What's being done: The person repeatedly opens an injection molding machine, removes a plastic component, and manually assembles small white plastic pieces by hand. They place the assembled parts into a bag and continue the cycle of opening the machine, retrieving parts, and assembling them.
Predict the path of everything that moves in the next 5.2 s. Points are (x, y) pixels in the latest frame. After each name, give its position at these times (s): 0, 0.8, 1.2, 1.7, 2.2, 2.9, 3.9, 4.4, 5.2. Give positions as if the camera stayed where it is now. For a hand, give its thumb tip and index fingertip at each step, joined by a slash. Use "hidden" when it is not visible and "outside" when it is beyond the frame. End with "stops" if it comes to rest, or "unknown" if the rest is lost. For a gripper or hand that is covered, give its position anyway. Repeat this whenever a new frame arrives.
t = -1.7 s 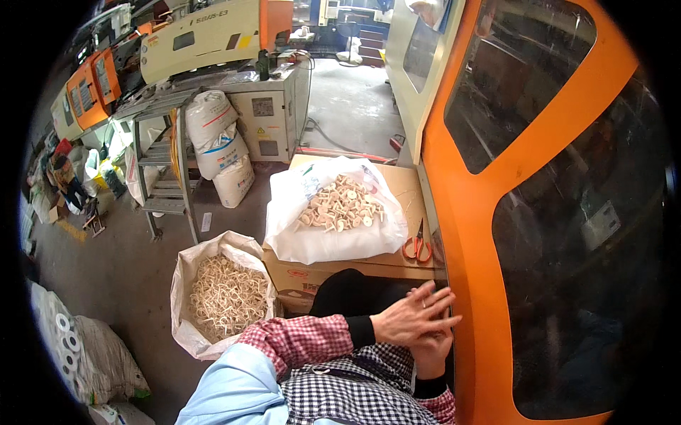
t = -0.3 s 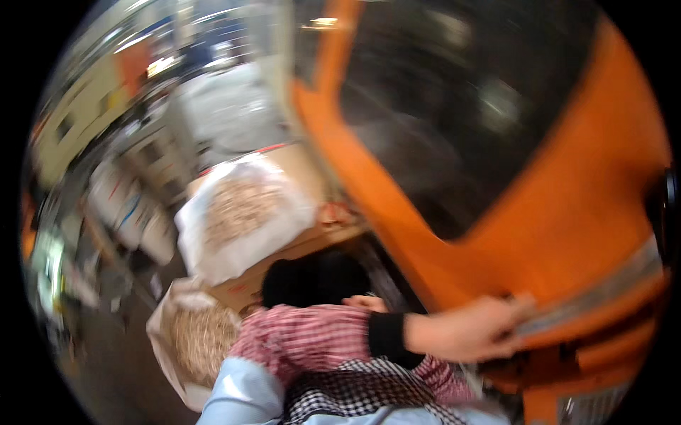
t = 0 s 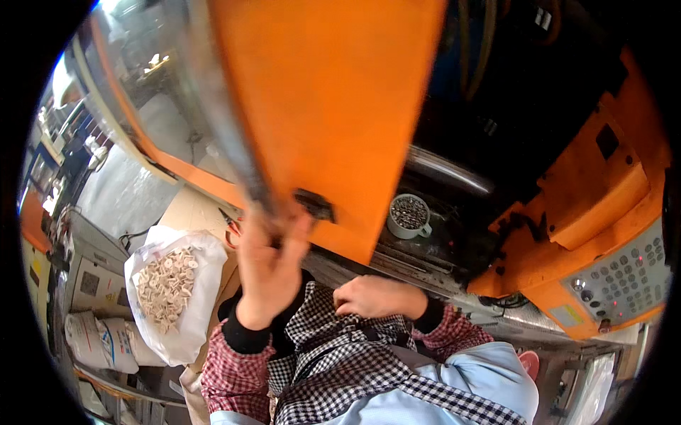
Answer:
orange sliding machine door: (250, 127) (178, 121) (157, 71) stops
white plastic runner with discs: hidden hidden hidden hidden (397, 20) (395, 23) (173, 296) (202, 277) (202, 277)
bunch of small metal inserts: hidden (406, 214) (399, 211) (398, 214) (382, 203) hidden hidden (336, 208) hidden
left hand: (303, 218)/(291, 212) (196, 197)/(168, 189) (385, 200)/(398, 207) (384, 203)/(400, 209) (383, 206)/(383, 215) (298, 287)/(309, 290) (220, 340)/(233, 342) (329, 201)/(343, 215) (328, 227)/(340, 229)
right hand: (337, 310)/(339, 303) (409, 215)/(408, 209) (405, 211)/(404, 205) (416, 209)/(415, 204) (391, 216)/(392, 208) (413, 23)/(411, 26) (203, 316)/(201, 308) (348, 210)/(344, 204) (385, 42)/(387, 44)

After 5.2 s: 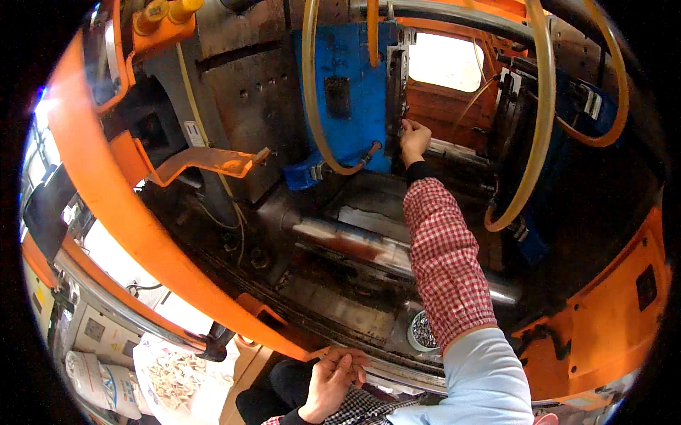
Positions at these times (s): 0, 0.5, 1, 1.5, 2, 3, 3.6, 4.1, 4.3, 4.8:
bunch of small metal inserts: hidden hidden hidden (352, 305) hidden hidden (350, 334) (351, 323) hidden hidden
left hand: (347, 355)/(360, 353) (344, 352)/(357, 355) (346, 327)/(360, 329) (344, 300)/(362, 301) (351, 338)/(368, 340) (347, 338)/(364, 338) (339, 327)/(364, 337) (341, 319)/(366, 322) (343, 318)/(366, 319) (345, 342)/(364, 345)
right hand: (405, 121)/(407, 123) (405, 124)/(407, 124) (389, 158)/(388, 157) (362, 286)/(362, 280) (411, 108)/(413, 110) (396, 128)/(397, 124) (356, 340)/(354, 331) (358, 326)/(356, 317) (386, 229)/(382, 225) (407, 85)/(411, 88)

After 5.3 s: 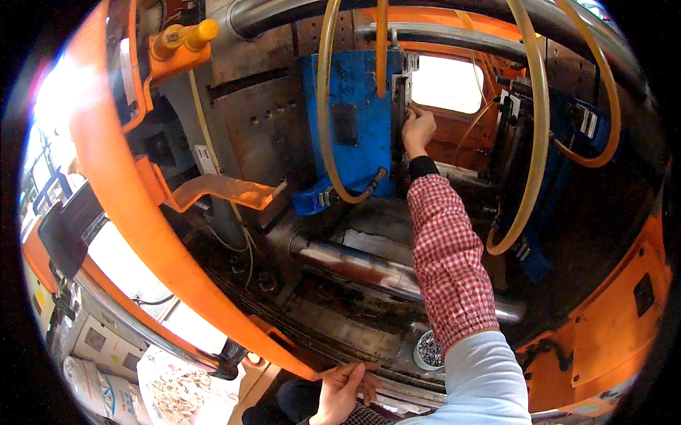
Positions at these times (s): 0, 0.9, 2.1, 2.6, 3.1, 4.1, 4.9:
orange sliding machine door: (138, 239) (138, 239) (138, 239) (138, 239) (138, 239) (164, 231) (341, 275)
left hand: (357, 365)/(372, 368) (342, 354)/(372, 364) (201, 339)/(192, 331) (203, 333)/(200, 334) (203, 332)/(200, 333) (208, 328)/(206, 333) outside
right hand: (410, 112)/(413, 110) (359, 374)/(357, 364) (412, 94)/(414, 90) (425, 119)/(420, 103) (421, 138)/(415, 119) (415, 153)/(413, 145) outside

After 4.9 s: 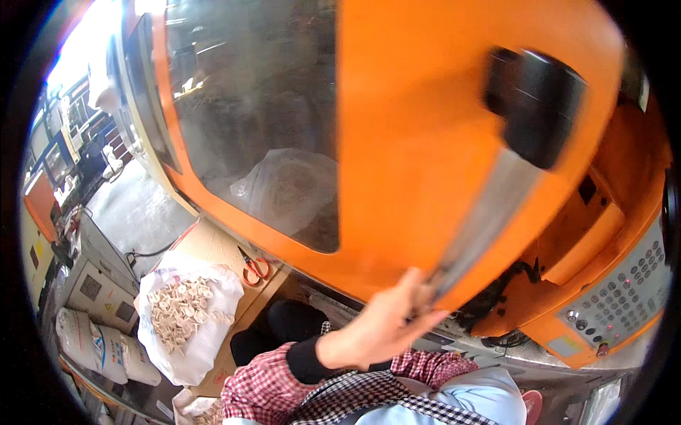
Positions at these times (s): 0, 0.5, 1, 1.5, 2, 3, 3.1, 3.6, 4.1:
orange sliding machine door: (351, 149) (382, 220) (211, 234) stops
white plastic runner with discs: (220, 317) (220, 317) (220, 317) (214, 308) (212, 379) (247, 393) (206, 388) (213, 380) (225, 388)
white plastic disc with stem: hidden hidden hidden hidden (242, 379) (212, 351) (185, 332) hidden hidden
white plastic disc with stem: hidden hidden hidden hidden (221, 379) hidden hidden (230, 388) (243, 385)
left hand: (439, 314)/(423, 296) (546, 347)/(552, 322) (557, 375)/(563, 311) (255, 385)/(260, 383) (220, 384)/(223, 381) (233, 396)/(225, 390) (219, 392)/(218, 391) (226, 389)/(228, 386) (228, 389)/(230, 385)
right hand: (297, 364)/(306, 359) (302, 371)/(310, 367) (261, 331)/(267, 328) (205, 303)/(207, 301) (224, 363)/(214, 361) (206, 347)/(216, 357) (188, 332)/(196, 340) (233, 385)/(222, 378) (237, 382)/(237, 381)

